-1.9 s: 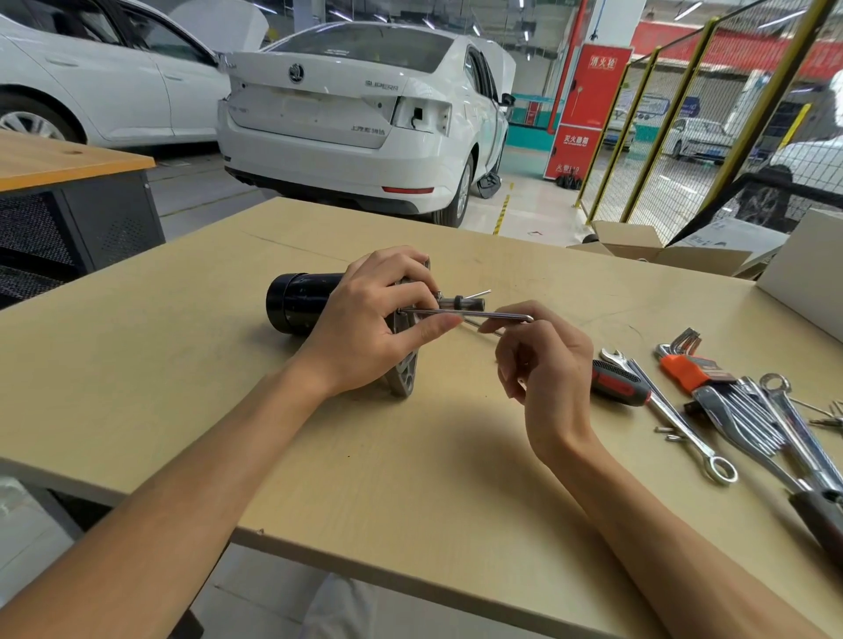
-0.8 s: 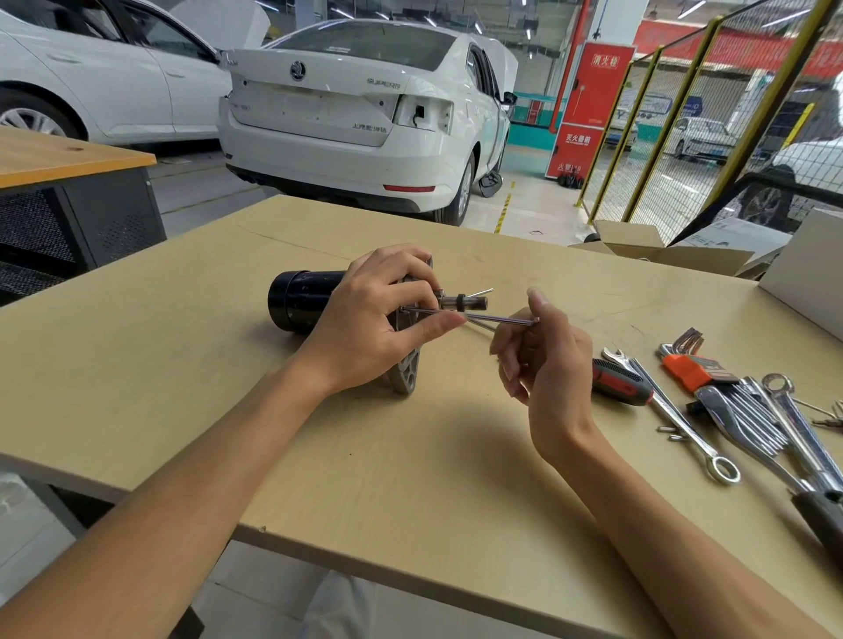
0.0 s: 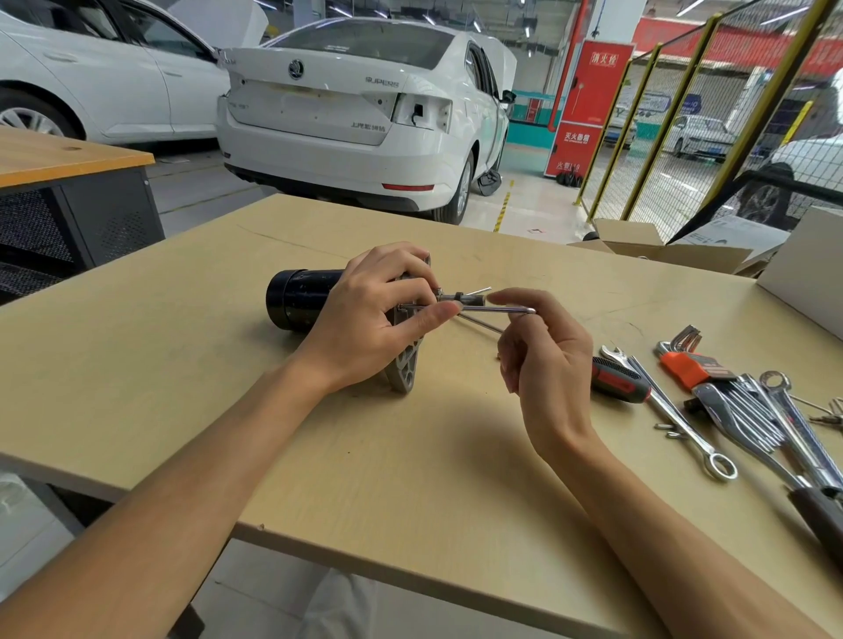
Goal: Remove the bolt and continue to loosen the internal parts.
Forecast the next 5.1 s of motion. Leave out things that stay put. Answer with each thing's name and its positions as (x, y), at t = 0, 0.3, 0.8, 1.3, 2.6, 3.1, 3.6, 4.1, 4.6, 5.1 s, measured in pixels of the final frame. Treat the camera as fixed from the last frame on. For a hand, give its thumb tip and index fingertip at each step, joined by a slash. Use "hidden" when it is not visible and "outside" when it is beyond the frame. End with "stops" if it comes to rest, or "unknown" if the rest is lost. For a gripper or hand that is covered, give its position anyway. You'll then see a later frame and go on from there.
right hand: (517, 317)/(485, 303) (534, 292)/(495, 321) (521, 315)/(489, 337) (519, 324)/(482, 320) (541, 283)/(492, 344) (522, 310)/(489, 344) (514, 325)/(481, 324) (530, 304)/(497, 310) (519, 321)/(490, 333) (530, 299)/(495, 313)

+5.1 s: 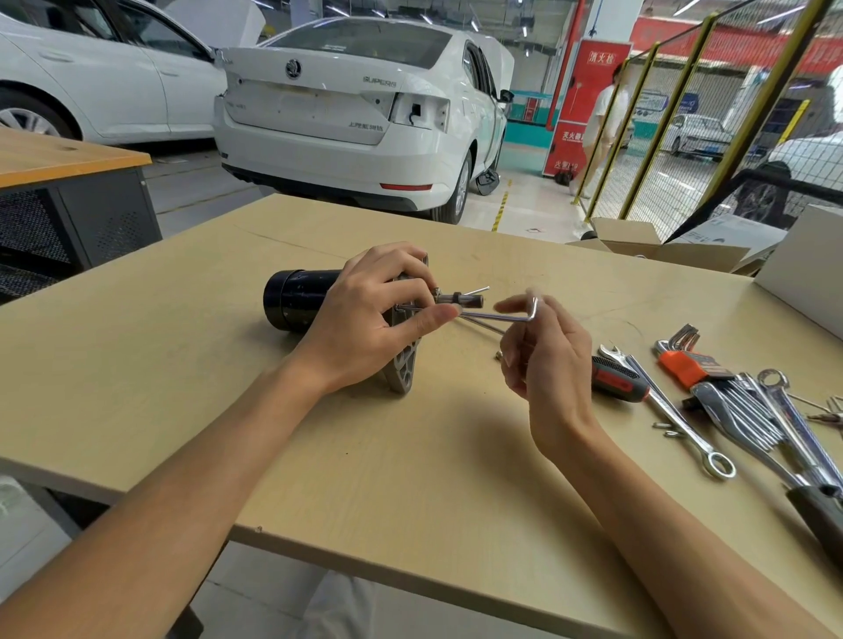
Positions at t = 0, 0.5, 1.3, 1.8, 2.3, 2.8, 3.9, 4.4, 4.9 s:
right hand: (528, 298)/(494, 313) (514, 328)/(482, 318) (515, 312)/(485, 335) (518, 320)/(483, 308) (521, 290)/(496, 334) (537, 282)/(511, 346) (530, 281)/(501, 348) (518, 321)/(483, 313) (534, 278)/(494, 342)

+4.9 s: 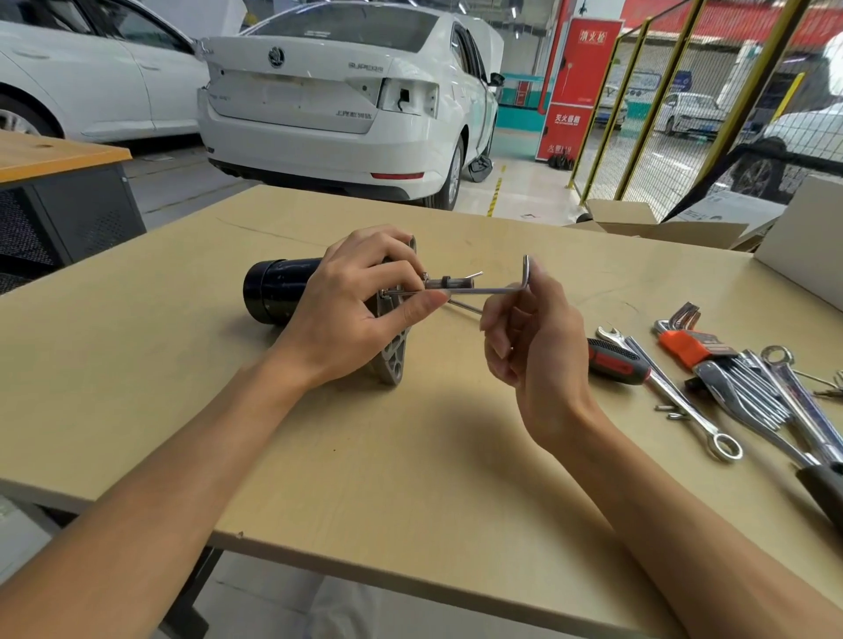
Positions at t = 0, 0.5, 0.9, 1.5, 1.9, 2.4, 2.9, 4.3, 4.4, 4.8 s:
right hand: (526, 257)/(486, 327) (530, 253)/(504, 327) (526, 258)/(500, 329) (510, 299)/(477, 292) (517, 267)/(482, 326) (510, 294)/(485, 290) (502, 307)/(468, 304) (537, 253)/(474, 315) (534, 254)/(480, 321) (500, 304)/(473, 315)

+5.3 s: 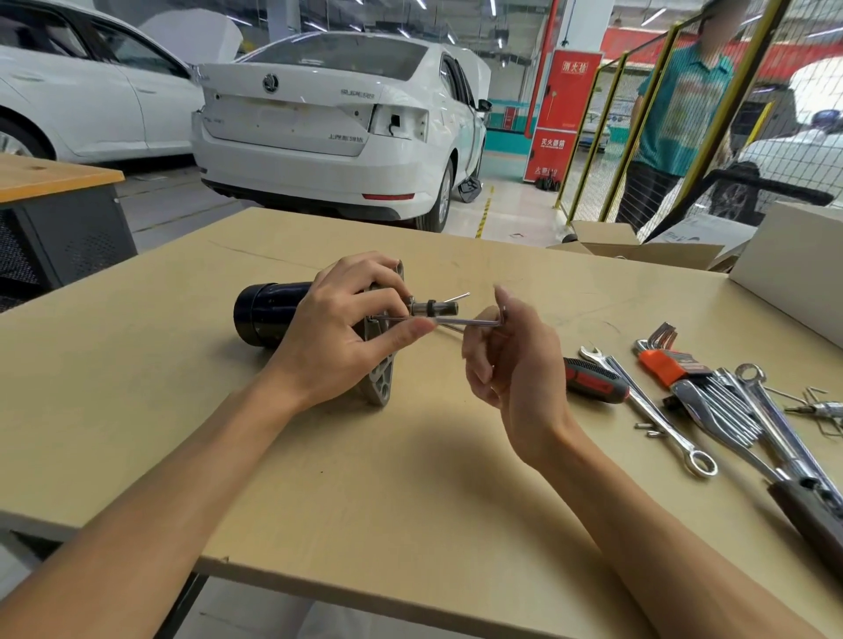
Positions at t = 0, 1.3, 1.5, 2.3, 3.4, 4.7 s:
right hand: (491, 288)/(470, 356) (498, 293)/(467, 337) (492, 288)/(474, 348) (483, 304)/(465, 307) (492, 314)/(464, 309) (476, 327)/(452, 328)

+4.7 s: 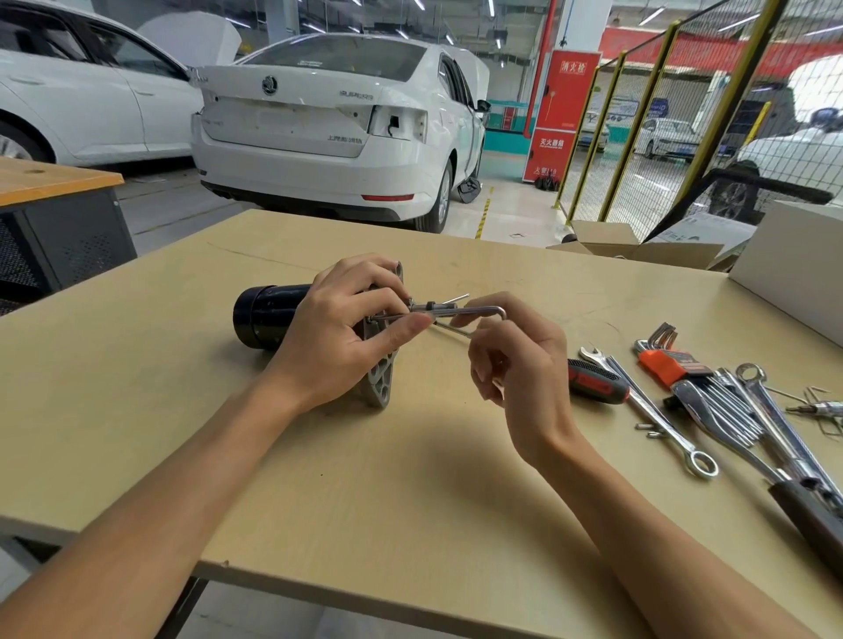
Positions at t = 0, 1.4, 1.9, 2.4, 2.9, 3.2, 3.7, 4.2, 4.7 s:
silver L-shaped hex key: (453, 311) (397, 365) (415, 334) (437, 326) (445, 326) (458, 305) (453, 314) (453, 306) (454, 315)
left hand: (422, 315)/(404, 325) (413, 298)/(395, 323) (408, 285)/(400, 301) (419, 337)/(396, 288) (424, 319)/(409, 321) (420, 312)/(406, 313) (423, 312)/(406, 320) stops
right hand: (476, 329)/(451, 330) (375, 384)/(413, 416) (425, 331)/(433, 381) (454, 310)/(450, 353) (457, 305)/(448, 314) (514, 273)/(497, 343) (483, 303)/(469, 339) (492, 320)/(469, 331) (494, 288)/(475, 349)

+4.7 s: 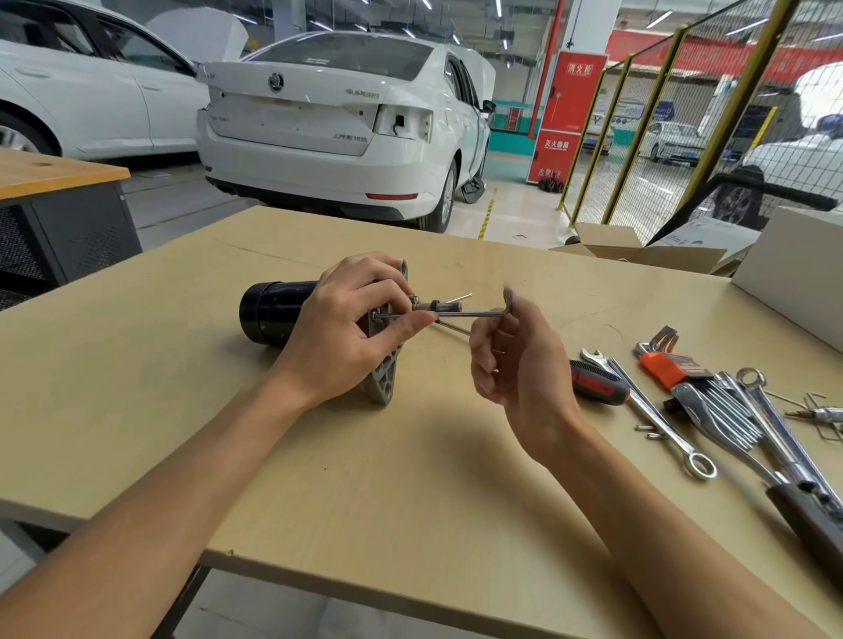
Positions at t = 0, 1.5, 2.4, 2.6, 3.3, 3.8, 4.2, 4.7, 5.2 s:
right hand: (498, 288)/(478, 347) (505, 283)/(476, 337) (493, 302)/(468, 343) (487, 331)/(459, 341) (484, 327)/(460, 334) (503, 288)/(482, 344) (488, 340)/(468, 352) (505, 316)/(489, 311) (491, 300)/(478, 311)

